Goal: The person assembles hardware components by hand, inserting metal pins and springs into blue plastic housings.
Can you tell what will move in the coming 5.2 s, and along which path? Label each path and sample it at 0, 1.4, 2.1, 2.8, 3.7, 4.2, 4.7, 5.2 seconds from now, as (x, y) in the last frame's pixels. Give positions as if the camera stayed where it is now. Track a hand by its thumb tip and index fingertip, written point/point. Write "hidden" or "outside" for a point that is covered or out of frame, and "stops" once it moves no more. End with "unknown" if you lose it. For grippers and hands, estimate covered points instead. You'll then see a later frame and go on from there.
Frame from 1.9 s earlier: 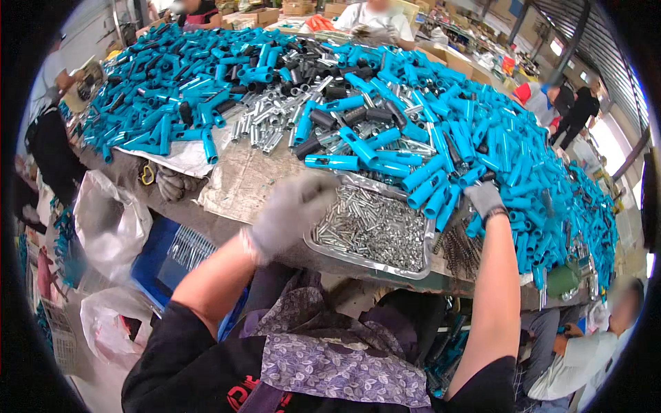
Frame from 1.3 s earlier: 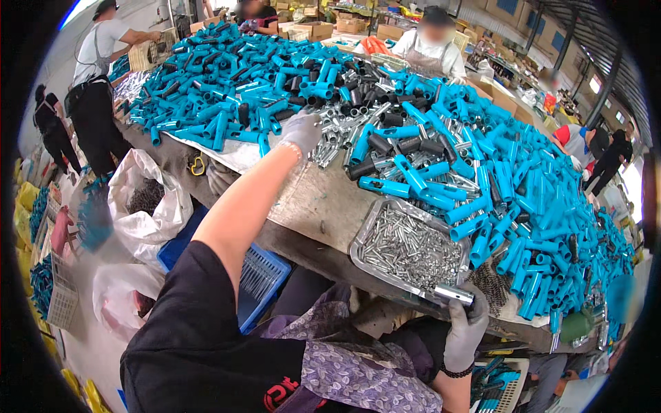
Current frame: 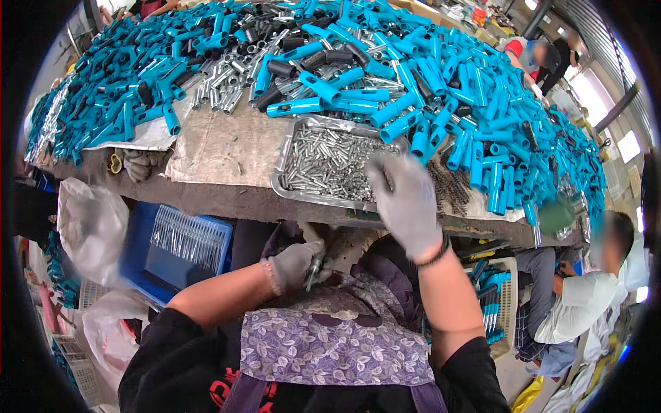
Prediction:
wide silver metal tube: hidden hidden (241, 243) hidden hidden hidden hidden (261, 285)
slotted silver metal sleeve: (313, 273) hidden (262, 264) (331, 277) (328, 269) (308, 266) (311, 262) (298, 262)
thin metal rod: hidden hidden hidden (370, 272) (350, 262) (326, 256) (328, 251) (314, 252)
slotted blue plastic housing: (321, 88) (321, 88) (321, 88) (321, 88) (321, 88) (321, 88) (315, 78) (363, 244)
left hand: (328, 243)/(338, 250) (218, 252)/(219, 248) (245, 276)/(242, 268) (311, 288)/(314, 274) (311, 281)/(309, 271) (294, 277)/(289, 269) (295, 276)/(294, 270) (279, 268)/(277, 270)
right hand: (369, 178)/(374, 177) (308, 247)/(310, 231) (274, 270)/(269, 248) (378, 269)/(383, 264) (358, 258)/(354, 255) (377, 141)/(377, 133) (314, 79)/(326, 69) (388, 235)/(387, 223)

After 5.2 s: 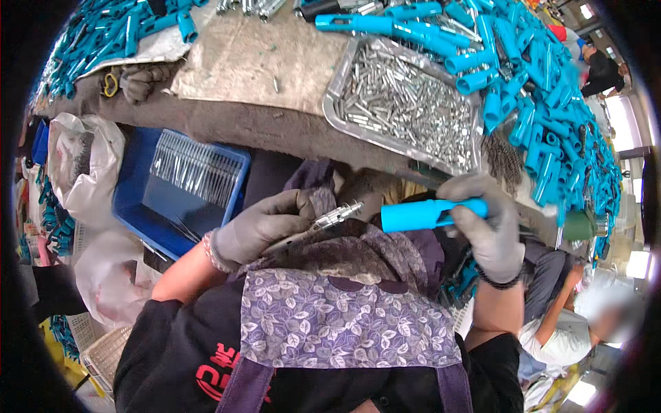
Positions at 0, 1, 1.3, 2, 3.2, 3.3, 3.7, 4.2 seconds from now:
wide silver metal tube: (284, 244) hidden hidden hidden hidden hidden (325, 248) (338, 245)
slotted silver metal sleeve: (334, 217) hidden hidden (337, 199) hidden hidden hidden hidden
slotted blue plastic housing: (432, 214) (357, 242) (348, 239) (323, 207) (347, 226) (354, 226) (380, 196) (384, 185)
left hand: (308, 223)/(305, 225) (333, 224)/(341, 204) (341, 246)/(350, 230) (321, 210)/(332, 203) (335, 237)/(348, 218) (343, 238)/(354, 212) (361, 209)/(371, 179) (374, 192)/(382, 177)
right hand: (457, 206)/(455, 190) (369, 243)/(370, 231) (350, 238)/(349, 224) (371, 179)/(363, 170) (355, 239)/(351, 212) (361, 240)/(358, 209) (450, 149)/(451, 138) (470, 149)/(469, 134)

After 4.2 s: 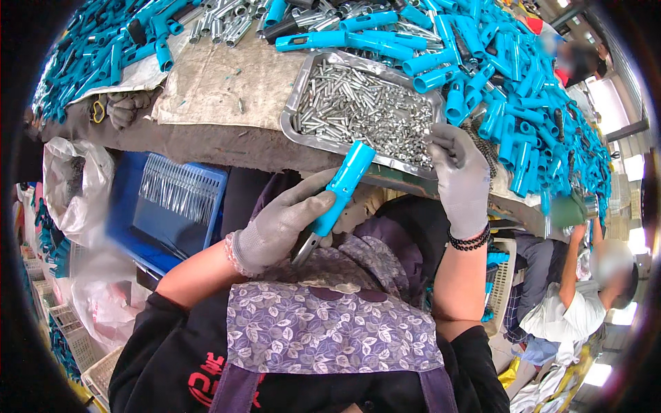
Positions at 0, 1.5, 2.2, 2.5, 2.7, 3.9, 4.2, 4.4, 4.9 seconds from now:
wide silver metal tube: (306, 250) hidden hidden (294, 260) (300, 269) (319, 223) (322, 219) (308, 257) hidden
slotted silver metal sleeve: hidden (334, 197) (327, 184) (324, 178) (332, 184) hidden hidden hidden hidden
slotted blue plastic housing: (342, 188) (337, 196) (315, 217) (322, 186) (332, 190) (314, 134) (316, 131) (312, 196) (315, 210)
left hand: (333, 196)/(347, 182) (326, 215)/(337, 182) (299, 218)/(329, 213) (298, 166)/(343, 183) (301, 172)/(354, 183) (281, 117)/(327, 133) (296, 129)/(328, 137) (294, 196)/(317, 193) (306, 213)/(317, 208)
right hand: (434, 147)/(432, 132) (340, 215)/(348, 205) (413, 143)/(412, 137) (360, 195)/(360, 189) (341, 208)/(348, 197) (317, 215)/(299, 255) (341, 197)/(349, 187) (503, 75)/(504, 76) (453, 124)/(460, 98)

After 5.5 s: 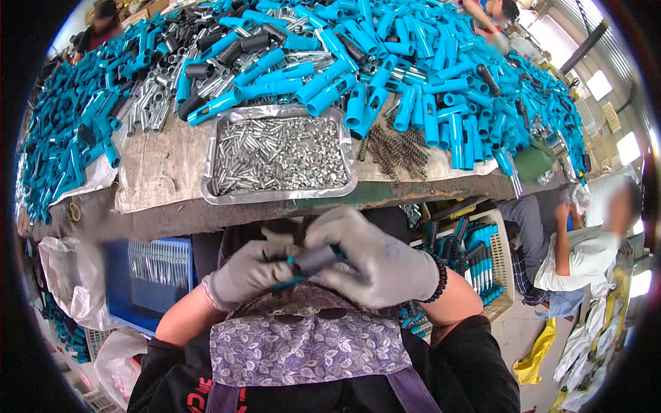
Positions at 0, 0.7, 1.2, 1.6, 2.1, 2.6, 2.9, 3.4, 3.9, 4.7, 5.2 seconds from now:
slotted blue plastic housing: (299, 268) (308, 250) (291, 238) (289, 235) (292, 266) (254, 238) (233, 234) (216, 242) (248, 285) (270, 279) (242, 274)
black grip sleeve: (316, 259) (316, 239) (298, 227) (295, 224) (298, 265) (259, 234) (236, 229) (220, 235) (256, 282) (280, 276) (256, 267)
dark coil spring: hidden hidden hidden hidden (335, 255) (281, 213) (252, 207) (227, 218) (275, 272) hidden hidden
blue pistol-grip handle: hidden hidden hidden hidden hidden hidden (334, 40) (302, 28) (301, 264) (344, 236) (308, 243)
left hand: (297, 274)/(310, 260) (313, 252)/(320, 246) (294, 241)/(303, 232) (291, 235)/(298, 222) (290, 278)/(303, 253) (253, 259)/(262, 225) (228, 251)/(239, 226) (216, 254)/(218, 226) (245, 299)/(255, 268) (281, 292)/(277, 252) (266, 295)/(278, 265)
right hand: (323, 281)/(310, 246) (394, 163)/(405, 162) (414, 153)/(420, 148) (408, 149)/(412, 149) (359, 262)/(349, 244) (337, 40)/(355, 25) (315, 50)/(346, 29) (301, 42)/(306, 34) (323, 265)/(295, 249) (359, 240)/(360, 190) (366, 246)/(329, 228)

